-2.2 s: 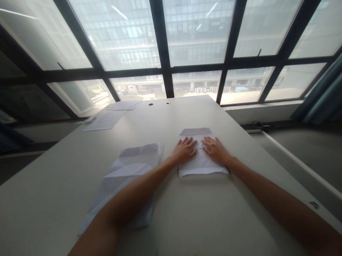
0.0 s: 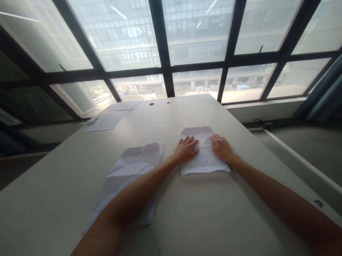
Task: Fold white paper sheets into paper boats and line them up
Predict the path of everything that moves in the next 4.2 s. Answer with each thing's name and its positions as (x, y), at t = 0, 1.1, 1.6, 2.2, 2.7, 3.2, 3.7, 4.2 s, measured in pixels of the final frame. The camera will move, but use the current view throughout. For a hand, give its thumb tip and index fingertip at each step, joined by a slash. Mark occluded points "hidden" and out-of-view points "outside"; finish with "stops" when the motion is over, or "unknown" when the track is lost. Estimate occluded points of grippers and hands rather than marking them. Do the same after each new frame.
right hand: (213, 142)/(210, 137) (207, 146)/(202, 140) (203, 150)/(201, 141) (204, 149)/(201, 141) (204, 147)/(202, 142) (202, 152)/(200, 141) (204, 147)/(201, 146) (209, 138)/(210, 139)

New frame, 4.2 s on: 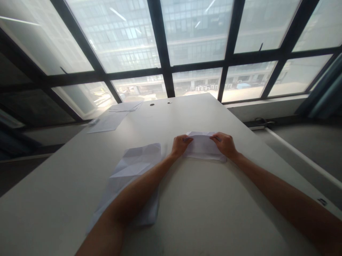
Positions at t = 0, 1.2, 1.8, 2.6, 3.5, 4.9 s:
creased white paper sheet: (204, 146) (205, 134) (204, 143) (203, 150) stops
left hand: (192, 138)/(191, 141) (192, 138)/(187, 128) (196, 145)/(197, 139) (202, 151)/(202, 140) stops
right hand: (210, 137)/(211, 138) (223, 134)/(221, 130) (215, 139)/(213, 132) (204, 148)/(202, 139) (209, 144)/(207, 138) (209, 144)/(209, 137)

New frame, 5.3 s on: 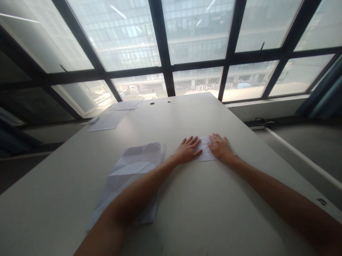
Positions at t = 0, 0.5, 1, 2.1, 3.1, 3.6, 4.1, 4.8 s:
creased white paper sheet: (205, 148) (206, 148) (204, 149) (204, 149) (208, 144) (197, 147) (201, 150) (203, 151)

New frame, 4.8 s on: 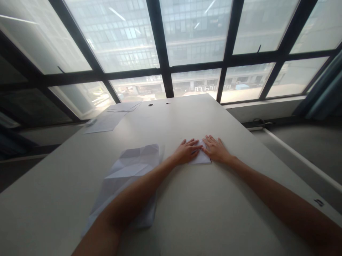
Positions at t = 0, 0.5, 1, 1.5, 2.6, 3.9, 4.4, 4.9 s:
left hand: (198, 152)/(203, 147) (198, 151)/(202, 144) (198, 151)/(201, 143) (198, 151)/(200, 142) (198, 150)/(196, 136) (199, 146)/(202, 136) (197, 146)/(199, 147) (199, 148)/(203, 146)
right hand: (203, 148)/(203, 140) (203, 150)/(201, 140) (205, 160)/(200, 142) (204, 150)/(201, 141) (204, 150)/(200, 142) (202, 145)/(204, 150) (208, 142)/(204, 140) (210, 140)/(209, 132)

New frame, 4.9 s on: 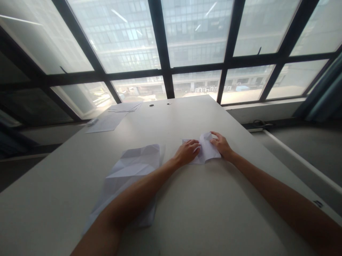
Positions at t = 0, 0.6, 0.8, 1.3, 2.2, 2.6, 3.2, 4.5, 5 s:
creased white paper sheet: (203, 149) (203, 151) (202, 153) (200, 155) (203, 153) (204, 152) (201, 156) stops
left hand: (199, 148)/(203, 146) (199, 151)/(201, 146) (200, 153)/(202, 144) (202, 155)/(202, 143) unknown
right hand: (210, 141)/(209, 133) (210, 145)/(207, 140) (209, 146)/(205, 138) (202, 150)/(200, 142) (210, 144)/(208, 139) (211, 141)/(206, 133) (205, 149)/(200, 147) (206, 147)/(204, 140) (204, 151)/(199, 146)

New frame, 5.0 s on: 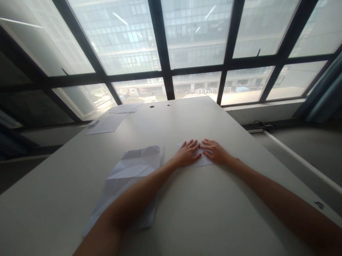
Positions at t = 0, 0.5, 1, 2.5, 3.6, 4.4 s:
creased white paper sheet: (202, 156) (201, 156) (201, 156) (201, 156) (203, 155) (197, 149)
right hand: (204, 152)/(199, 147) (204, 153)/(199, 148) (204, 154)/(197, 149) (203, 152)/(199, 153) (210, 143)/(207, 142) (206, 149)/(202, 146)

